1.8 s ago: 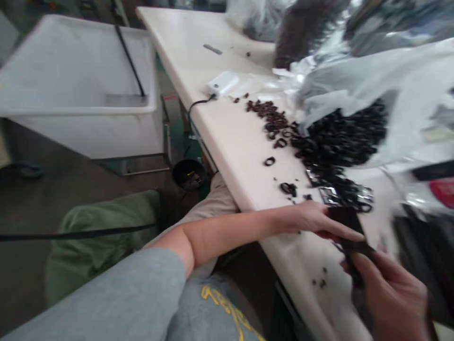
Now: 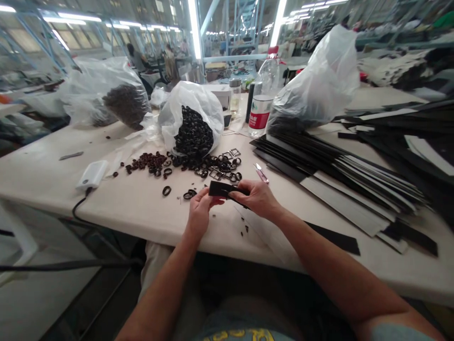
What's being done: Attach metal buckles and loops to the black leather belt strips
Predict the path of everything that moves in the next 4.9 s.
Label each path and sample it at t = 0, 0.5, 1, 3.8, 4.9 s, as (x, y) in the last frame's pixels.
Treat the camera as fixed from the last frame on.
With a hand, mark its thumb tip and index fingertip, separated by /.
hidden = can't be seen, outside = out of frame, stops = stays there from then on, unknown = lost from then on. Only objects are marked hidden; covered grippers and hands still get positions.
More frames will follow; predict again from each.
black leather belt strip with buckle: (245, 201) (290, 216) (271, 201) (272, 149) (260, 152)
left hand: (213, 191)/(220, 190) (231, 205)/(228, 193) (213, 191)/(207, 190) outside (98, 138)/(81, 128)
right hand: (231, 193)/(240, 198) (227, 199)/(232, 200) (231, 191)/(234, 190) (258, 159)/(255, 162) (252, 162)/(249, 167)

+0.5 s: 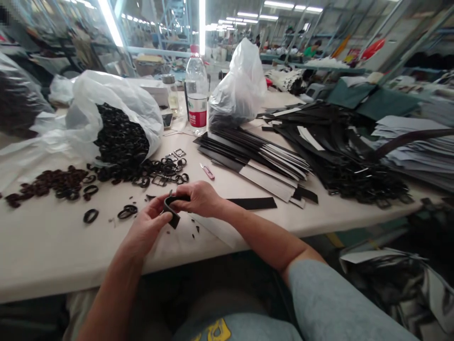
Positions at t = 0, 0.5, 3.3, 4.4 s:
black leather belt strip with buckle: (231, 204) (213, 195) (209, 145) (200, 149)
left hand: (174, 210)/(172, 197) (150, 200)/(144, 200) unknown
right hand: (170, 204)/(177, 203) (173, 195)/(176, 193) (199, 156)/(198, 159) (192, 160)/(193, 165)

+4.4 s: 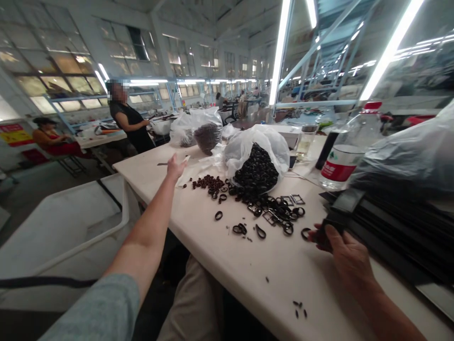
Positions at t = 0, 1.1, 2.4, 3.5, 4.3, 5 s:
black leather belt strip with buckle: (339, 216) (289, 230) (329, 221) (326, 218) (327, 214) (331, 215)
black leather keeper loop: (260, 231) (260, 231) (260, 231) (271, 237) (285, 250) (285, 250)
left hand: (189, 161)/(182, 153) (297, 250)/(292, 225) (267, 223)/(269, 225) (260, 233)/(263, 234) (271, 222)/(276, 214) (280, 215)/(278, 215)
right hand: (324, 225)/(316, 228) (290, 250)/(282, 261) (327, 228)/(316, 232) stops

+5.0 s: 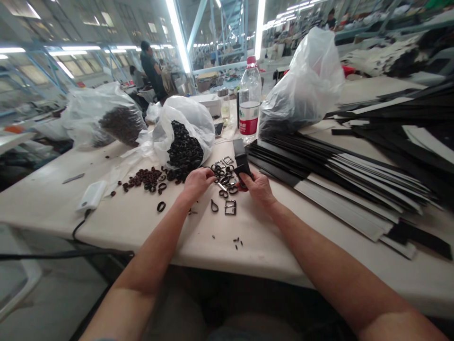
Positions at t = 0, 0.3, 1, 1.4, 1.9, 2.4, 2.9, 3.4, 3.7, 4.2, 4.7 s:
black leather belt strip with buckle: (242, 162) (237, 165) (222, 178) (221, 181) (218, 186) (219, 191) (218, 192) (221, 183) (220, 185) (219, 186) (218, 192)
black leather keeper loop: (215, 175) (217, 176) (212, 187) (212, 189) (215, 189) hidden hidden hidden hidden hidden hidden
left hand: (214, 179)/(214, 179) (218, 181)/(218, 180) (212, 190)/(215, 193) (211, 193)/(209, 195) (214, 194)/(212, 185) (219, 199)/(219, 190) (216, 201)/(218, 195) (222, 201)/(222, 192) (222, 202)/(223, 198) (221, 200)/(219, 199) (219, 200)/(217, 183)
right hand: (238, 172)/(239, 178) (234, 176)/(237, 184) (220, 193)/(222, 199) (220, 194)/(222, 200) (218, 198)/(220, 204) (218, 200)/(223, 207) (218, 202)/(218, 207) (220, 197)/(222, 200) (219, 207)/(220, 205) (219, 198)/(220, 204) (223, 200)/(223, 209)

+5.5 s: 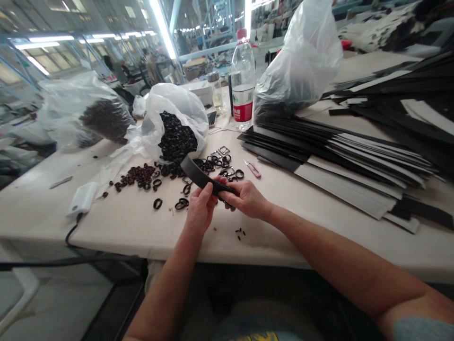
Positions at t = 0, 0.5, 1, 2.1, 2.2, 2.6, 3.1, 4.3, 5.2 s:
black leather belt strip with buckle: (204, 180) (204, 179) (205, 180) outside outside hidden hidden hidden hidden
black leather belt strip: hidden hidden hidden hidden hidden (319, 180) (289, 170) (286, 192) (309, 189)
left hand: (210, 182)/(218, 179) (216, 185)/(221, 179) (220, 187)/(229, 184) (236, 206)/(236, 198) (237, 206)/(237, 197) (239, 205)/(238, 197) (233, 197)/(228, 181) (216, 188)/(208, 175) (212, 208)/(217, 224)
right hand: (219, 194)/(222, 200) (219, 191)/(223, 200) (217, 196)/(221, 201) outside outside (307, 171)/(311, 165) (293, 171)/(286, 170) (223, 198)/(221, 186) (240, 179)/(242, 179)

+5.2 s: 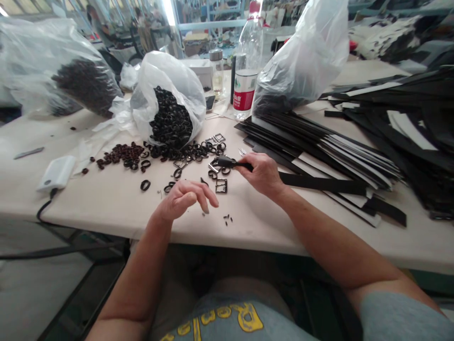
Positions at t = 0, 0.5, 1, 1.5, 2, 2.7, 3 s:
black leather belt strip: (298, 182) (300, 182) (278, 205) (273, 208) (262, 212) (312, 217) (271, 210)
black leather keeper loop: (204, 183) (205, 186) (214, 176) (226, 178) stops
left hand: (205, 191)/(208, 208) (205, 187)/(205, 188) (210, 176)/(210, 179) (222, 182)/(222, 184) (221, 180)/(220, 182) (220, 185)/(222, 180) (216, 184)/(221, 178)
right hand: (234, 167)/(236, 168) (237, 164)/(238, 165) (228, 174)/(228, 166) (229, 181)/(225, 180) (225, 187)/(224, 185) (230, 183)/(227, 182) (223, 186)/(225, 185)

